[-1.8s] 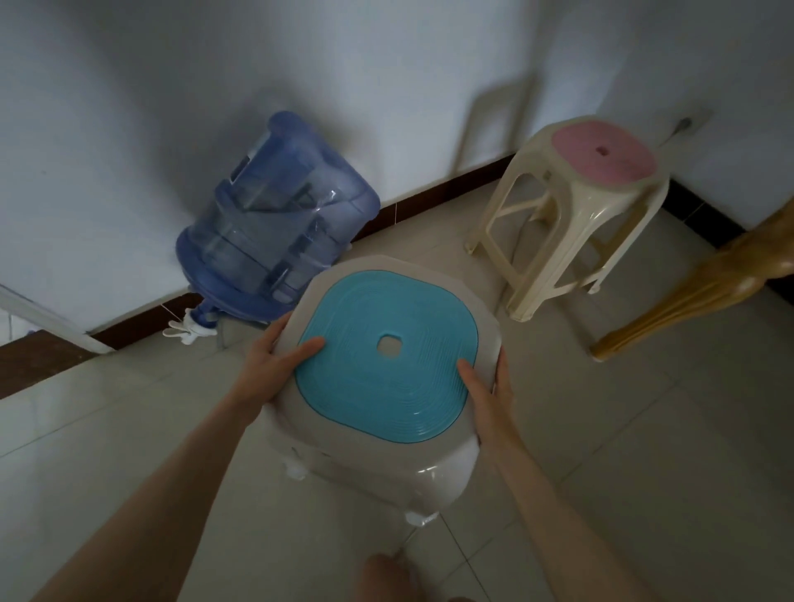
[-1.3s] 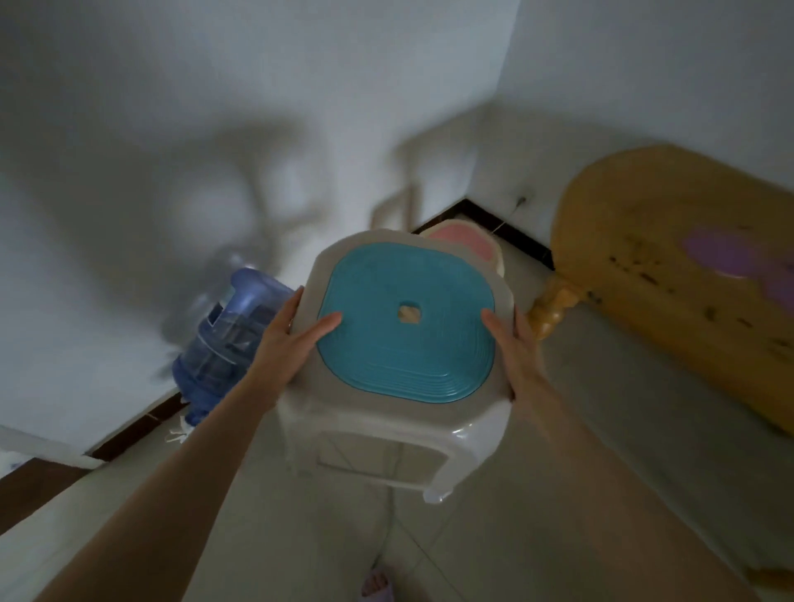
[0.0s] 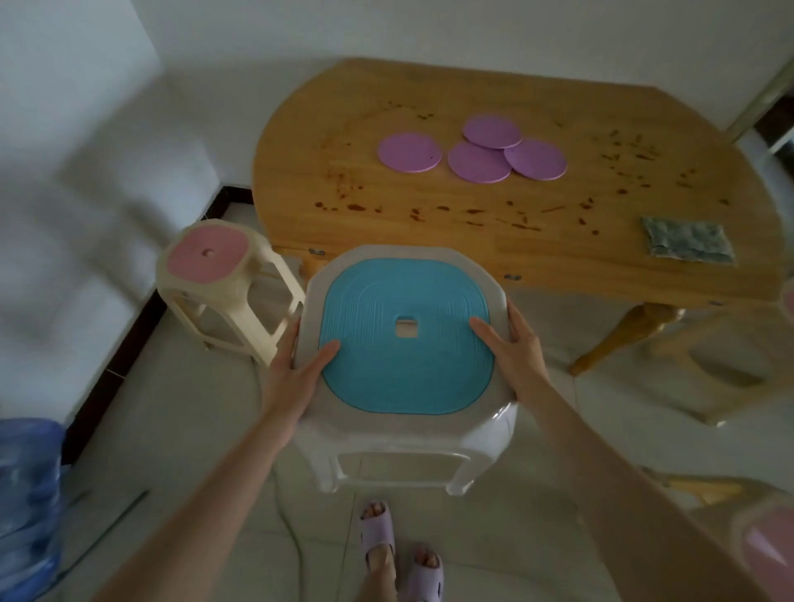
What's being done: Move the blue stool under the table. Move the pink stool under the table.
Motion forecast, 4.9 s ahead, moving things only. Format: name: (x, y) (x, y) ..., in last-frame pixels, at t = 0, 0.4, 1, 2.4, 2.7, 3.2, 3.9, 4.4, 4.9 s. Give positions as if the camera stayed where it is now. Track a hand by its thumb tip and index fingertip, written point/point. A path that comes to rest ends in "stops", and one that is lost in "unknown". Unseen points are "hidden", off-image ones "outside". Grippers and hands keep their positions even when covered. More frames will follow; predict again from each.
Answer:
white stool with blue seat: (406, 348) (402, 342) (408, 331) (407, 308) (408, 306) (408, 303) (410, 311) stops
left hand: (337, 340)/(306, 312) (351, 337)/(332, 314) (372, 325)/(358, 310) (387, 321)/(367, 312) (390, 317)/(362, 307) (390, 312)/(364, 305) (346, 283)/(324, 267) (209, 221)/(179, 206) (91, 154)/(64, 154)
right hand: (469, 318)/(495, 295) (452, 326)/(477, 312) (444, 320)/(461, 310) (431, 317)/(456, 311) (427, 321)/(441, 315) (429, 319)/(442, 313) (394, 277)/(415, 274) (252, 192)/(265, 190) (145, 143)/(165, 144)

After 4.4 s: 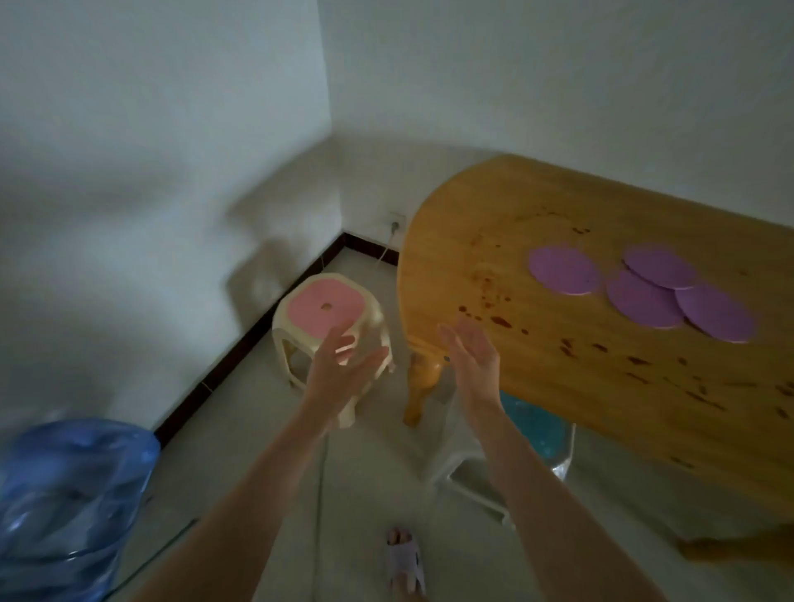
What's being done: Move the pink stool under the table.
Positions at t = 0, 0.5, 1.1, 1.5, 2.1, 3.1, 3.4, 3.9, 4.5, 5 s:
cream stool with pink seat: (326, 318) (326, 318) (326, 318) (326, 318) (326, 318) (327, 290) (334, 250) (367, 223) (393, 230) (410, 260)
left hand: (392, 350)/(360, 318) (289, 240)/(263, 229) (263, 188)/(257, 187) (264, 184)/(265, 188) (293, 241)/(289, 241) (304, 258)/(304, 257) (312, 212)/(312, 213) (356, 185)/(355, 187) (392, 198)/(398, 196) (422, 230)/(429, 232)
right hand: (439, 326)/(445, 320) (334, 235)/(347, 234) (312, 199)/(325, 206) (305, 211)/(317, 214) (324, 268)/(339, 277) (344, 288)/(360, 292) (350, 246)/(368, 257) (380, 224)/(396, 236) (398, 236)/(408, 249) (408, 266)/(414, 280)

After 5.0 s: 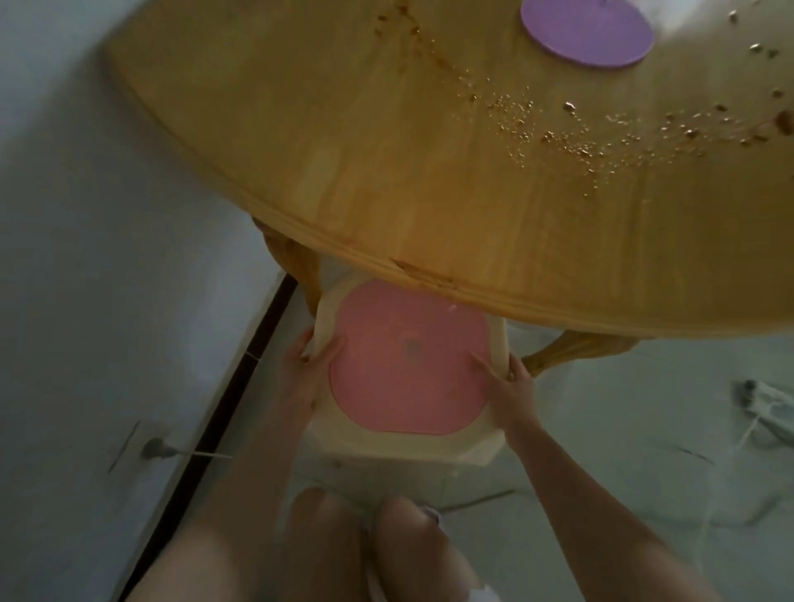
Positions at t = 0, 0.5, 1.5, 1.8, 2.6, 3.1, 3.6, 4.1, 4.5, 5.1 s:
cream stool with pink seat: (411, 360) (430, 342) (413, 328) (412, 329) (430, 358) (430, 358) (430, 358) hidden hidden hidden
left hand: (344, 330)/(316, 319) (379, 299)/(354, 289) (364, 297)/(335, 288) (366, 319)/(344, 309) (360, 341)/(316, 317) (699, 188)/(493, 181) unknown
right hand: (470, 353)/(482, 341) (481, 339)/(494, 331) (461, 333)/(499, 330) (455, 348)/(476, 339) (481, 375)/(504, 356) outside outside outside outside outside

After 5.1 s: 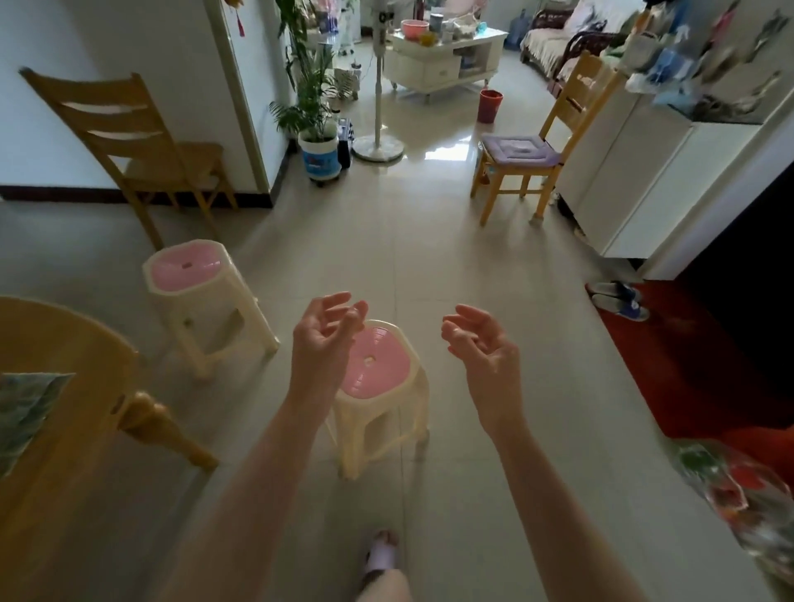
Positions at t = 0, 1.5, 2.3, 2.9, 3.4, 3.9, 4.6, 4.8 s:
cream stool with pink seat: (375, 372) (375, 372) (365, 365) (313, 416) (242, 529) (205, 548) (154, 555) (145, 556)
left hand: (365, 303)/(353, 292) (348, 333)/(335, 352) (335, 370)/(320, 375) (271, 454)/(250, 477) outside outside outside outside
right hand: (448, 326)/(451, 308) (396, 320)/(400, 315) (385, 340)/(386, 320) (328, 365)/(314, 342) (244, 468)/(223, 432) (189, 495)/(169, 465) (145, 515)/(132, 491) (138, 517)/(123, 497)

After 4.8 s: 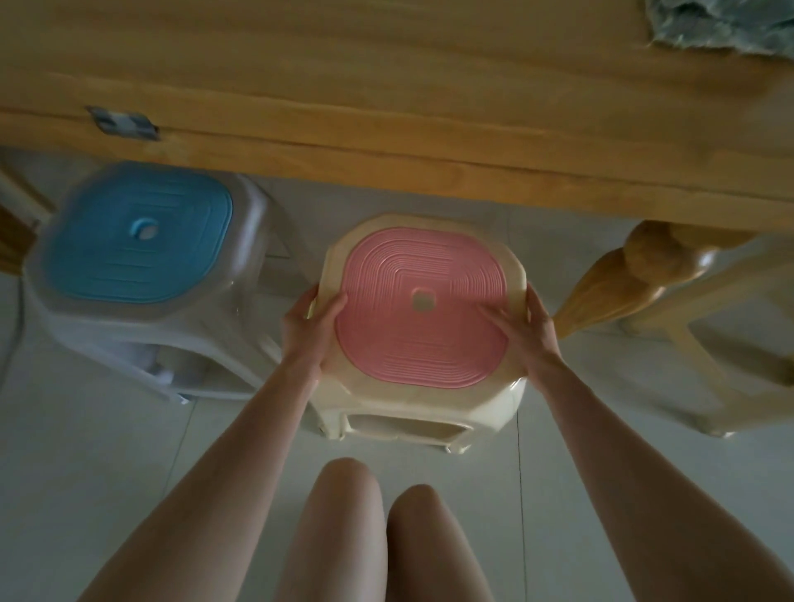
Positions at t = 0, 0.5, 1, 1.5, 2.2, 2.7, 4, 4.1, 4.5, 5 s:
cream stool with pink seat: (422, 318) (420, 306) (417, 306) (414, 294) (408, 298) (490, 283) stops
left hand: (346, 291)/(328, 278) (344, 280)/(328, 269) (358, 327)/(319, 309) (357, 307)/(326, 293) (352, 316)/(295, 292) unknown
right hand: (479, 306)/(506, 278) (470, 290)/(507, 266) (442, 339)/(516, 324) (441, 321)/(515, 304) (477, 333)/(536, 310) unknown

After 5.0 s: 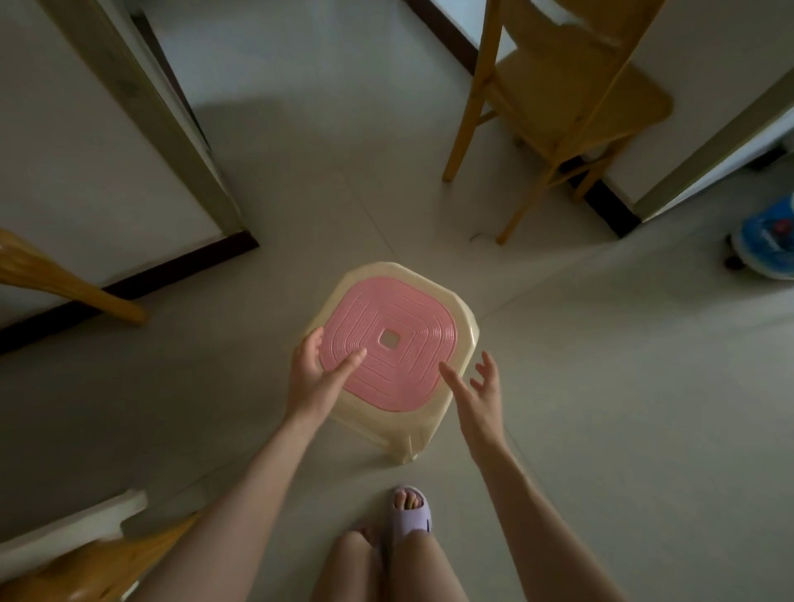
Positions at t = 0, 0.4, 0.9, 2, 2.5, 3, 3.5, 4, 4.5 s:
cream stool with pink seat: (388, 348) (391, 342) (386, 337) (263, 282) (229, 302) (223, 323) (187, 352) (155, 372) (152, 379)
left hand: (366, 348)/(326, 325) (350, 330)/(313, 312) (319, 328)/(291, 316) (100, 296)/(49, 338) (81, 315)/(43, 381) (130, 336)/(121, 396) (136, 369)/(134, 417) (114, 390)/(118, 436) (120, 387)/(119, 440)
right hand: (439, 363)/(479, 347) (422, 367)/(458, 346) (422, 339)/(453, 310) (243, 152)/(252, 113) (145, 179)/(136, 147) (125, 220)/(104, 202) (102, 276)/(75, 266) (74, 309)/(51, 297) (84, 316)/(64, 294)

